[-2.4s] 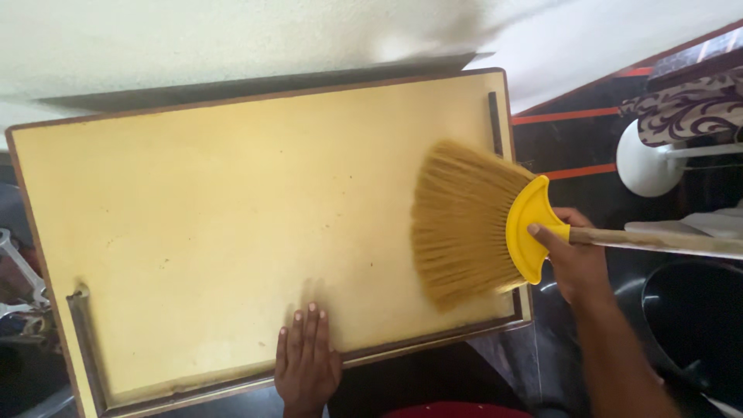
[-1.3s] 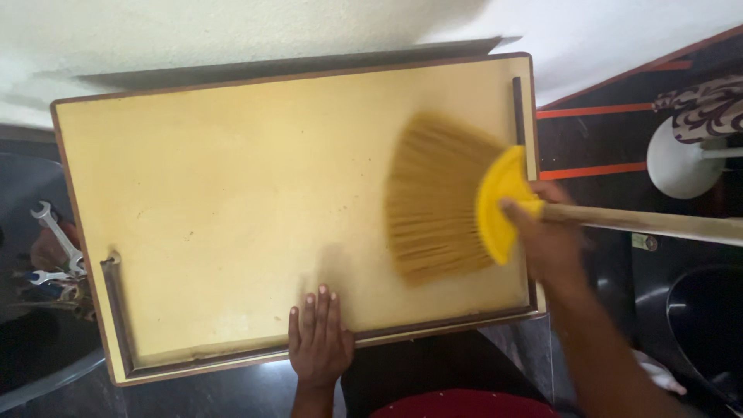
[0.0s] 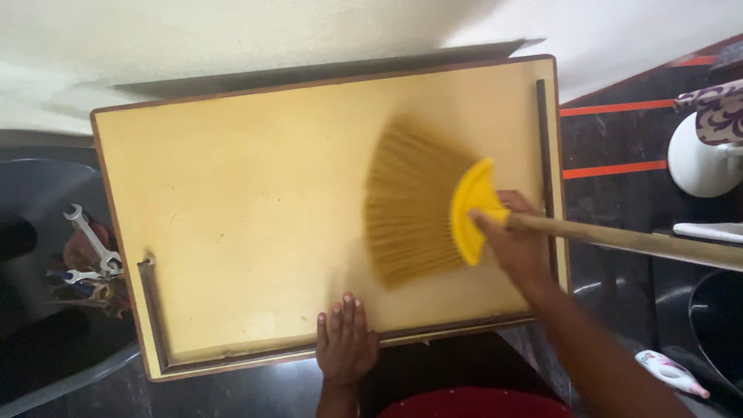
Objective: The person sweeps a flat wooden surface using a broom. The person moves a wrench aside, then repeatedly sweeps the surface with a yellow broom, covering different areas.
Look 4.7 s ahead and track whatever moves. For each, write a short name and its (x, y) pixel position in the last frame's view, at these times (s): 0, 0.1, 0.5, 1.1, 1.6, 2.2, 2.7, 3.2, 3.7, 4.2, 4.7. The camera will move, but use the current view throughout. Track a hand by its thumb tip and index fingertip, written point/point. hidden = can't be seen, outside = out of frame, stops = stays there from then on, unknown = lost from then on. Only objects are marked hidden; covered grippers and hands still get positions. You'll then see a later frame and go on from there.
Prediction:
yellow broom with wooden handle: (471, 208) (426, 213) (310, 232) (500, 229) (350, 235) (429, 234) (306, 220) (359, 212) (388, 255) (371, 276) (268, 248)
left hand: (366, 326)/(357, 299) (366, 326)/(357, 299) (369, 326)/(359, 301) (368, 326)/(361, 300) (370, 323)/(361, 301) (347, 329)/(334, 298) (241, 303)/(203, 279) (243, 303)/(211, 277) (262, 302)/(231, 275) (255, 306)/(229, 280) (175, 302)/(149, 275)
right hand: (476, 218)/(484, 205) (429, 221)/(437, 207) (314, 242)/(322, 226) (506, 237)/(517, 228) (350, 240)/(359, 231) (431, 244)/(439, 234) (305, 226)/(318, 212) (364, 215)/(377, 203) (392, 261)/(399, 249) (374, 281)/(380, 270) (268, 255)/(280, 244)

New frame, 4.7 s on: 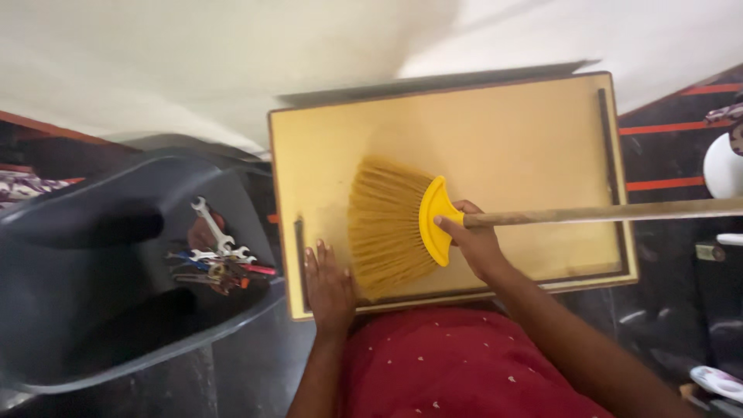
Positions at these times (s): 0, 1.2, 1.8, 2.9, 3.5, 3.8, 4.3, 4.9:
yellow broom with wooden handle: (435, 217) (358, 168) (411, 145) (303, 175) (571, 118) (469, 165) (392, 194) (416, 201)
left hand: (345, 269)/(325, 246) (314, 261)/(316, 237) (315, 263)/(318, 240) (322, 265)/(322, 242) (317, 264)/(319, 238) (332, 265)/(310, 235) (340, 269)/(314, 234) (339, 268)/(315, 237)
right hand: (439, 221)/(442, 214) (357, 172)/(370, 164) (412, 151)/(433, 143) (305, 179)/(312, 171) (571, 125)/(594, 126) (472, 169)/(489, 163) (391, 199)/(401, 197) (416, 206)/(423, 202)

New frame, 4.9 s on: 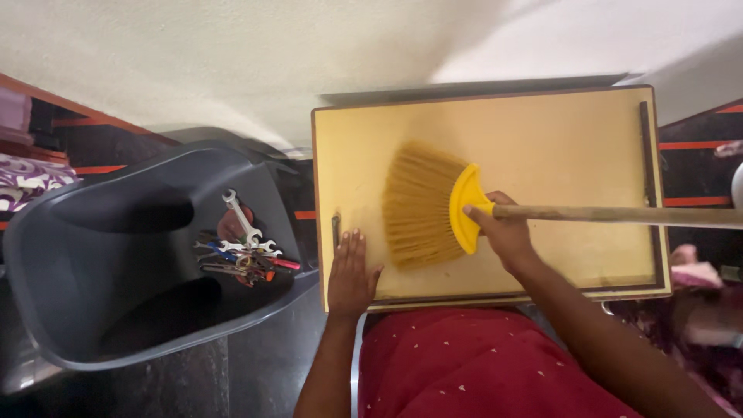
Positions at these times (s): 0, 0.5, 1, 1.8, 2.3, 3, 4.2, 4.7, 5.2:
yellow broom with wooden handle: (467, 204) (553, 193) (636, 199) (586, 209) (735, 224) (551, 225) (431, 181) (394, 228) (547, 158)
left hand: (381, 266)/(360, 233) (385, 271)/(366, 239) (402, 289)/(382, 261) (427, 301)/(404, 278) (449, 282)/(434, 251) (399, 278)/(377, 247) (310, 273)/(290, 252) (305, 277)/(282, 259) (327, 260)/(309, 236)
right hand: (467, 209)/(473, 206) (551, 198)/(576, 180) (618, 201)/(646, 185) (587, 215)/(601, 198) (728, 228)/outside (556, 226)/(558, 211) (430, 185)/(445, 168) (397, 227)/(404, 215) (540, 171)/(553, 163)

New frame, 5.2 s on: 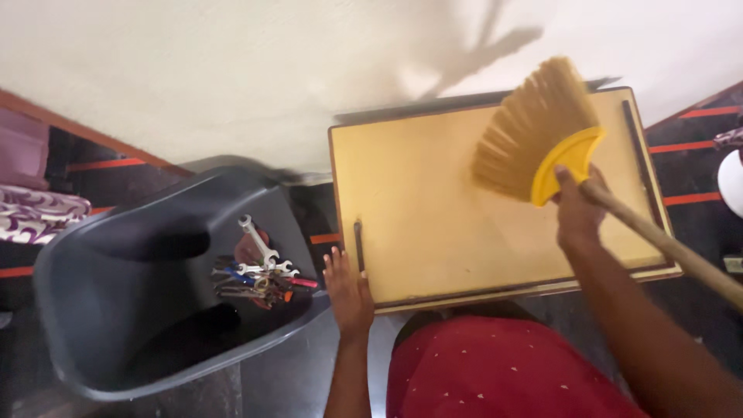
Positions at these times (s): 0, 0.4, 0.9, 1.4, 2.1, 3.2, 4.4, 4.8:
yellow broom with wooden handle: (562, 159) (488, 222) (584, 171) (725, 195) (645, 193) (589, 170) (566, 215) (605, 221)
left hand: (362, 272)/(343, 251) (381, 266)/(361, 242) (423, 271)/(403, 250) (508, 249)/(498, 224) (529, 272)/(518, 244) (481, 275)/(475, 246) (479, 263)/(474, 234) (494, 257)/(482, 230)
right hand: (557, 171)/(567, 163) (493, 223)/(498, 213) (587, 174)/(595, 173) (726, 198)/(734, 198) (650, 201)/(656, 188) (591, 169)/(606, 158) (572, 236)/(578, 226) (607, 227)/(620, 212)

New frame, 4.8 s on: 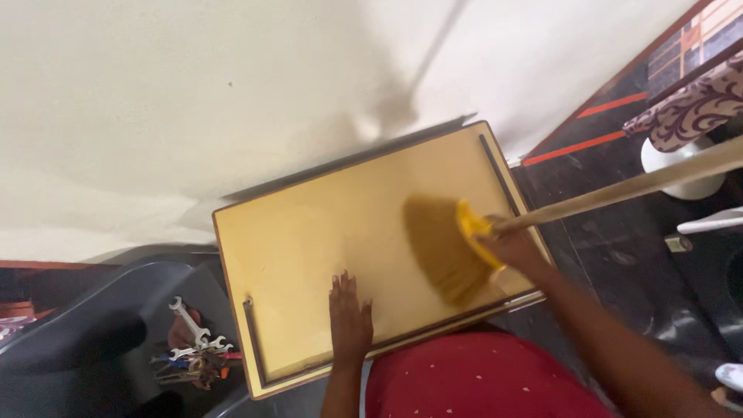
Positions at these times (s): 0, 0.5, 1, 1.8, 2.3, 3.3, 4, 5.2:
yellow broom with wooden handle: (475, 233) (552, 193) (477, 222) (548, 174) (562, 197) (558, 200) (531, 158) (527, 190)
left hand: (367, 300)/(351, 277) (371, 298)/(356, 274) (374, 291)/(358, 267) (379, 290)/(367, 261) (422, 270)/(411, 236) (442, 257)/(431, 222) (426, 261)/(416, 226) (426, 261)/(420, 228)
right hand: (475, 239)/(487, 220) (546, 199)/(565, 192) (484, 224)/(481, 217) (547, 177)/(554, 166) (562, 198)/(569, 185) (561, 205)/(560, 188) (527, 158)/(537, 143) (527, 193)/(532, 185)

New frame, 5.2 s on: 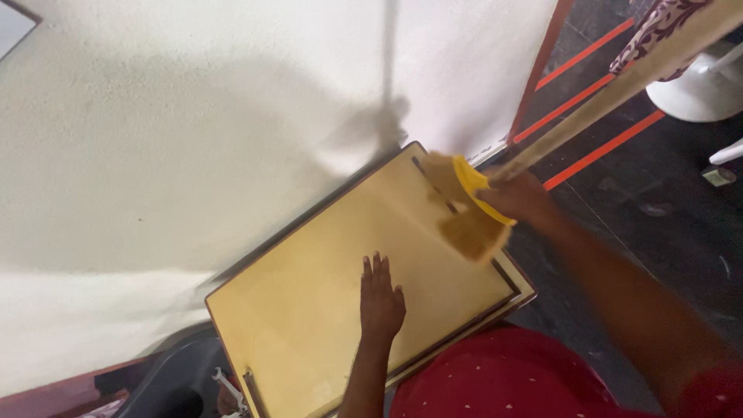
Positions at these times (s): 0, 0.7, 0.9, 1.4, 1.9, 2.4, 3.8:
yellow broom with wooden handle: (477, 190) (472, 187) (475, 185) (548, 258) (475, 245) (404, 269) (433, 271)
left hand: (398, 288)/(383, 258) (397, 291)/(383, 262) (398, 298)/(384, 268) (399, 303)/(385, 273) (415, 301)/(390, 268) (428, 298)/(387, 261) (400, 313)/(373, 286)
right hand: (476, 195)/(483, 183) (469, 197)/(479, 180) (474, 198)/(484, 186) (546, 261)/(550, 235) (468, 248)/(483, 231) (406, 281)/(412, 274) (437, 281)/(438, 269)

